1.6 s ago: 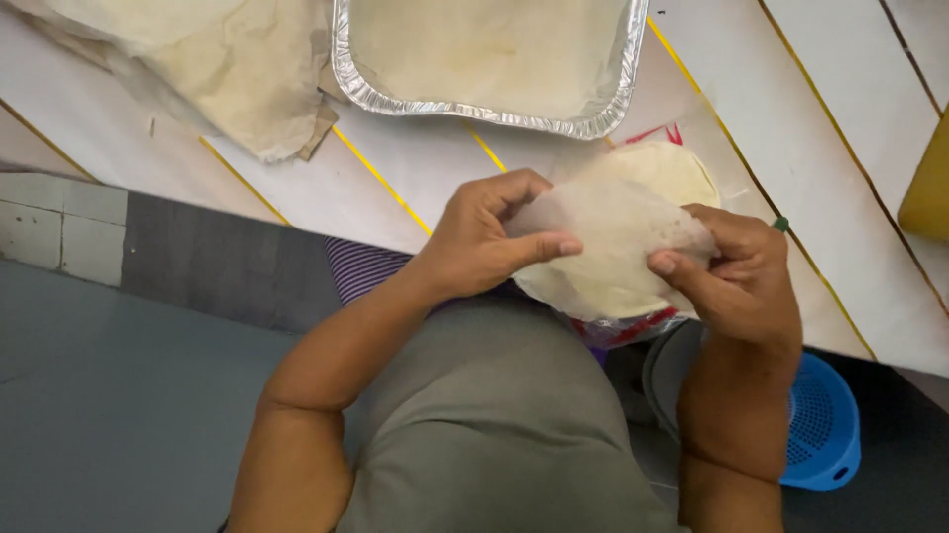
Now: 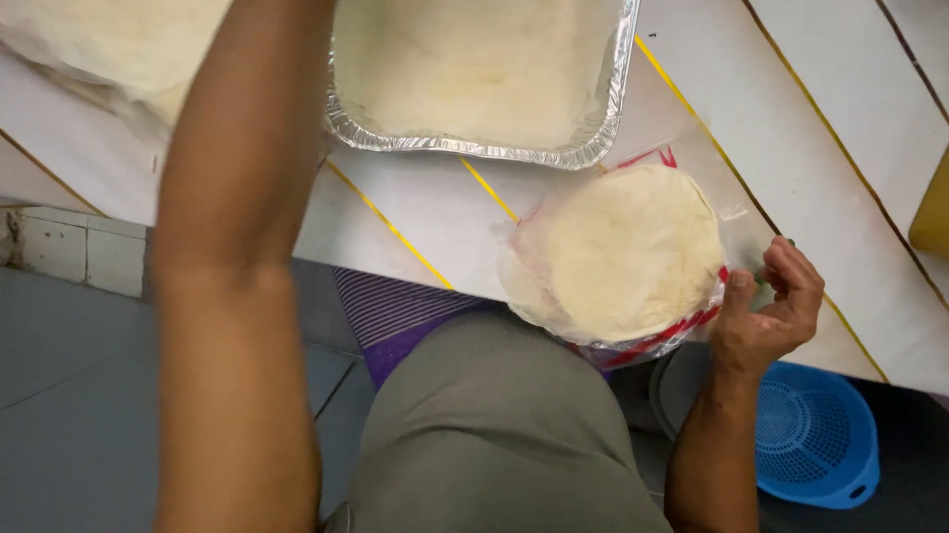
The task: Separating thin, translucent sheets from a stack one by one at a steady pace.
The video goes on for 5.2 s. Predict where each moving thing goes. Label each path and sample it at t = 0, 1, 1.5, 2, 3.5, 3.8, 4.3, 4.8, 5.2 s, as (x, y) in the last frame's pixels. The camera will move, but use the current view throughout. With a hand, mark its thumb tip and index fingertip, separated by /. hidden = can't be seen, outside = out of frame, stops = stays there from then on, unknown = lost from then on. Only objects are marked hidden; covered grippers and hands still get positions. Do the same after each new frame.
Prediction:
thin translucent round pastry wrapper: (590, 259) (590, 259) (590, 259) (590, 259) (584, 280) (590, 271) (577, 283) stops
left hand: (166, 7)/(156, 24) outside unknown
right hand: (741, 272)/(773, 254) (746, 270)/(780, 250) (714, 291)/(756, 267) (571, 353)/(616, 309) (619, 340)/(616, 333) (636, 332)/(630, 333) (608, 347)/(608, 338) (604, 344)/(595, 320) (608, 326)/(609, 303)

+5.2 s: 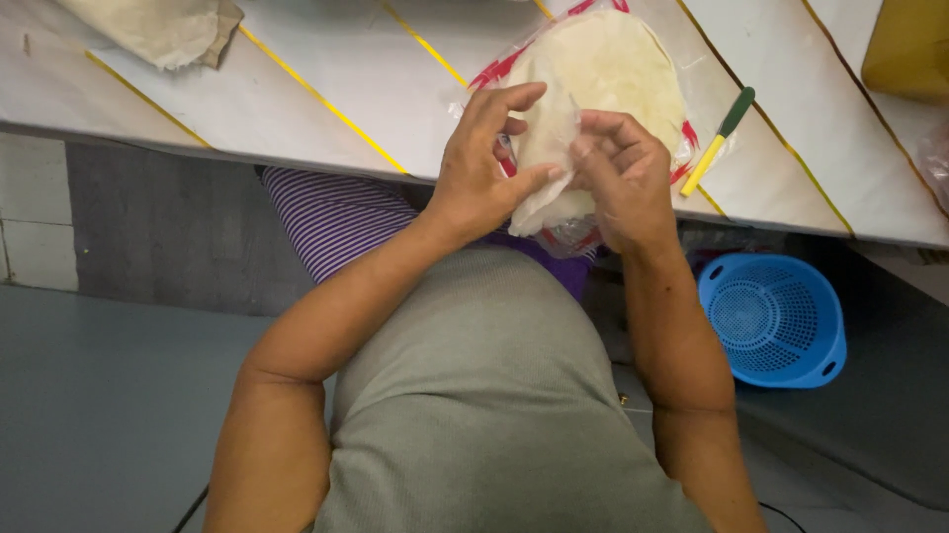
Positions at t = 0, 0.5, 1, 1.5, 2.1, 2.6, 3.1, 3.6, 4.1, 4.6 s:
thin translucent round pastry wrapper: (546, 151) (548, 151) (546, 142) (549, 141) (548, 142) (551, 126) (550, 134) (553, 143) (555, 146) (561, 148)
left hand: (558, 172)/(540, 93) (551, 167)/(542, 105) (539, 177)/(530, 117) (489, 139)/(494, 110) (490, 163)/(487, 124) (493, 163)/(471, 96) (517, 161)/(514, 140) (525, 150)/(522, 160) stops
right hand: (576, 143)/(575, 122) (579, 114)/(573, 114) (570, 102)/(558, 96) (584, 134)/(583, 116) (515, 229)/(531, 197) (525, 198)/(524, 192) (562, 170)/(560, 175) (574, 149)/(567, 154) (567, 133)/(561, 135) (625, 156)/(654, 130)

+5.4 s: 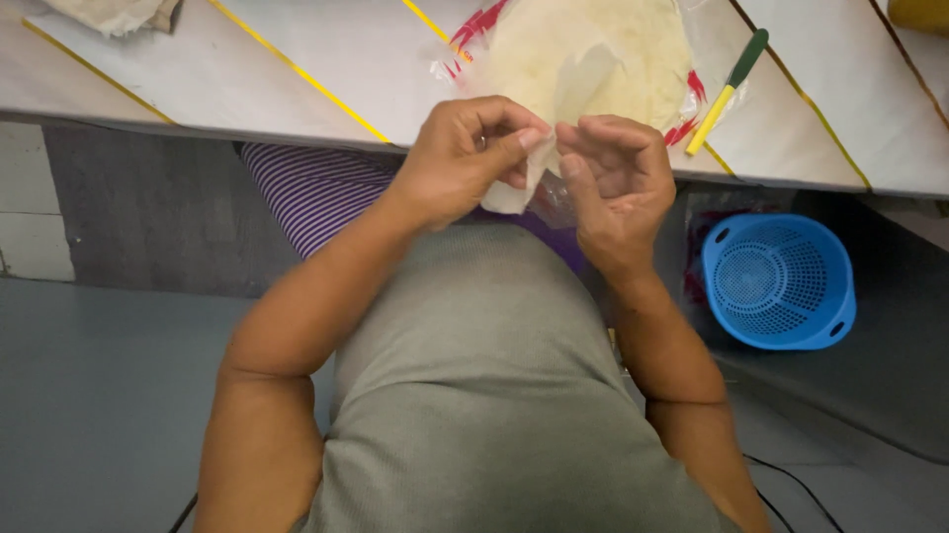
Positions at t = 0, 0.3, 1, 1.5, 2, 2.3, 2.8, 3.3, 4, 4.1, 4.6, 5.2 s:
left hand: (542, 135)/(548, 139) (558, 147)/(569, 145) (581, 154)/(591, 157) (578, 155)/(584, 157) (566, 162)/(571, 145) (557, 155)/(562, 138) (559, 147)/(566, 129) (578, 170)/(591, 138) (567, 161)/(585, 122) (569, 158)/(588, 119) (564, 154)/(583, 120) (566, 147)/(587, 106)
right hand: (569, 156)/(592, 131) (556, 165)/(594, 137) (590, 162)/(618, 143) (601, 165)/(622, 152) (591, 170)/(609, 161) (593, 169)/(610, 159) (595, 173)/(613, 162) (586, 164)/(629, 135) (593, 157)/(606, 131) (593, 160)/(603, 137) (593, 149)/(608, 128) (603, 148)/(605, 140)

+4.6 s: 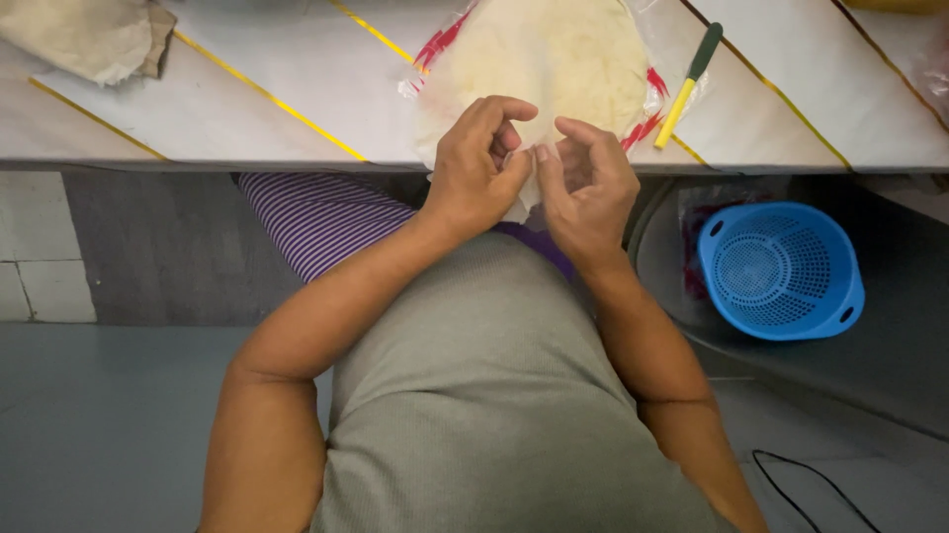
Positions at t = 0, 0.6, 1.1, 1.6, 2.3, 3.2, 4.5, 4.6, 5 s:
thin translucent round pastry wrapper: (501, 116) (495, 113) (496, 115) (492, 114) (484, 124) (640, 161) (460, 135) stops
left hand: (520, 151)/(533, 118) (521, 145)/(533, 104) (527, 138)/(532, 111) (529, 130)/(519, 98) (511, 128)/(509, 91) (669, 154)/(666, 141) (494, 116)/(489, 109) (490, 118)/(486, 111) (491, 126)/(498, 118)
right hand: (545, 145)/(557, 123) (553, 142)/(554, 134) (554, 128)/(557, 111) (547, 127)/(546, 119) (535, 130)/(530, 120) (682, 177)/(693, 170) (499, 136)/(500, 91) (503, 137)/(504, 86) (522, 120)/(528, 63)

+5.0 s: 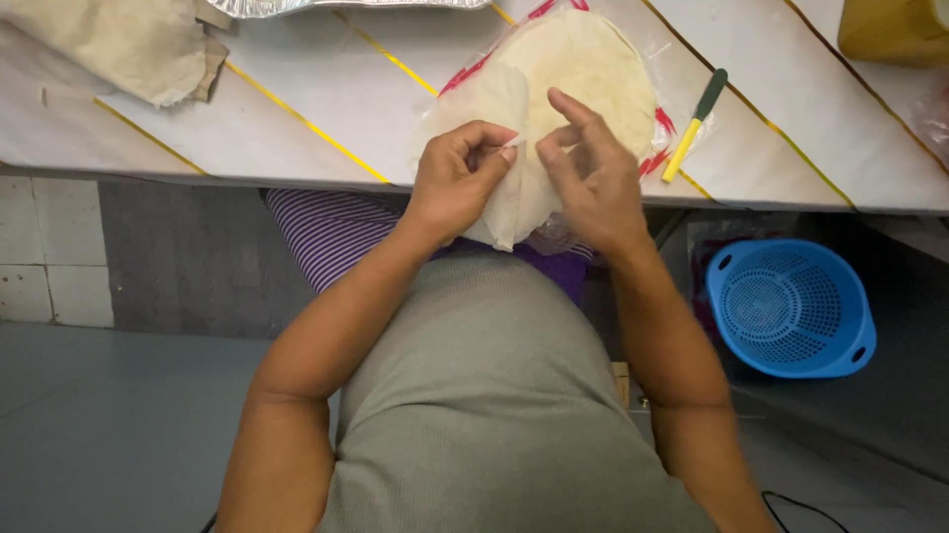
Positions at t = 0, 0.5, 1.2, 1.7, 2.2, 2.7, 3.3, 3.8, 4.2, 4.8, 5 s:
thin translucent round pastry wrapper: (482, 152) (488, 156) (517, 175) (490, 172) (498, 170) (495, 170) (494, 173) (496, 173) (497, 174) (494, 146) (437, 120)
left hand: (512, 151)/(519, 144) (525, 151)/(527, 135) (557, 166)/(563, 149) (536, 151)/(536, 146) (549, 154)/(543, 147) (546, 151)/(545, 149) (548, 153)/(536, 159) (549, 151)/(548, 144) (550, 151)/(542, 149) (502, 119)/(504, 119) (455, 86)/(448, 100)
right hand: (541, 146)/(549, 95) (542, 129)/(539, 126) (572, 149)/(573, 148) (539, 130)/(539, 126) (557, 126)/(561, 126) (557, 117)/(559, 121) (560, 116)/(559, 117) (565, 113)/(567, 113) (558, 113)/(559, 111) (567, 58)/(560, 42) (535, 46)/(527, 17)

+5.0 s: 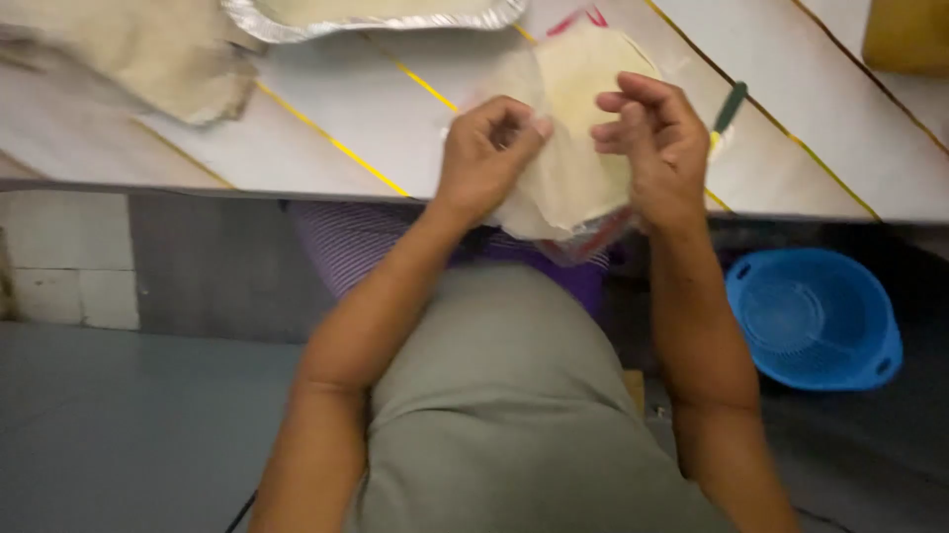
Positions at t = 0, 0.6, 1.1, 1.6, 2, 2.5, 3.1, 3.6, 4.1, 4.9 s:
thin translucent round pastry wrapper: (522, 148) (587, 175) (571, 185) (561, 180) (564, 171) (567, 171) (569, 163) (589, 167) (606, 174) (603, 185)
left hand: (547, 123)/(536, 134) (617, 172)/(606, 181) (598, 193)/(595, 179) (584, 191)/(583, 166) (598, 174)/(587, 175) (594, 171)/(584, 179) (592, 154)/(572, 174) (611, 167)/(589, 183) (605, 164)/(582, 180) (622, 171)/(593, 185)
right hand: (628, 103)/(624, 80) (622, 174)/(628, 162) (614, 181)/(621, 168) (615, 171)/(616, 167) (615, 173)/(615, 175) (611, 171)/(610, 168) (604, 177)/(602, 182) (628, 168)/(625, 168) (645, 173)/(638, 187) (636, 172)/(636, 178)

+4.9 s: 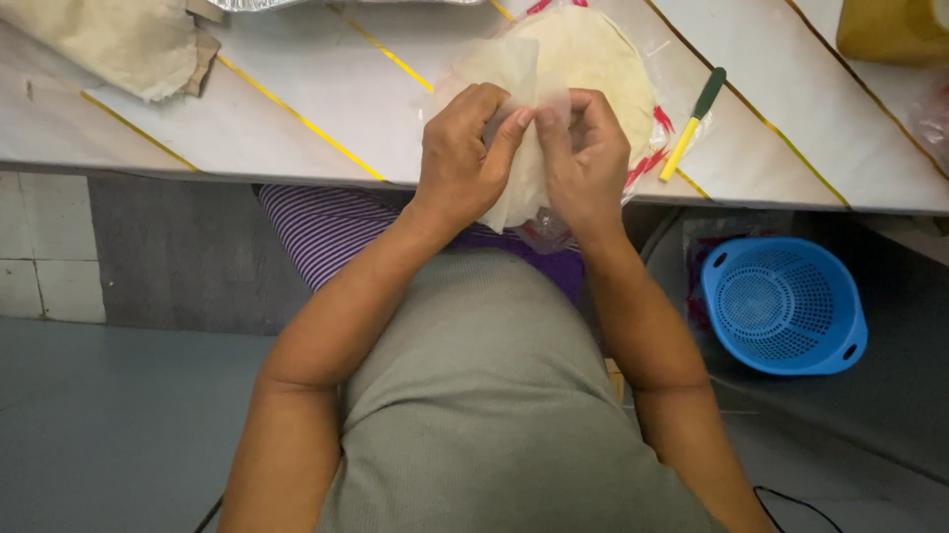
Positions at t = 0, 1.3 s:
left hand: (523, 110)/(497, 133) (528, 107)/(503, 115)

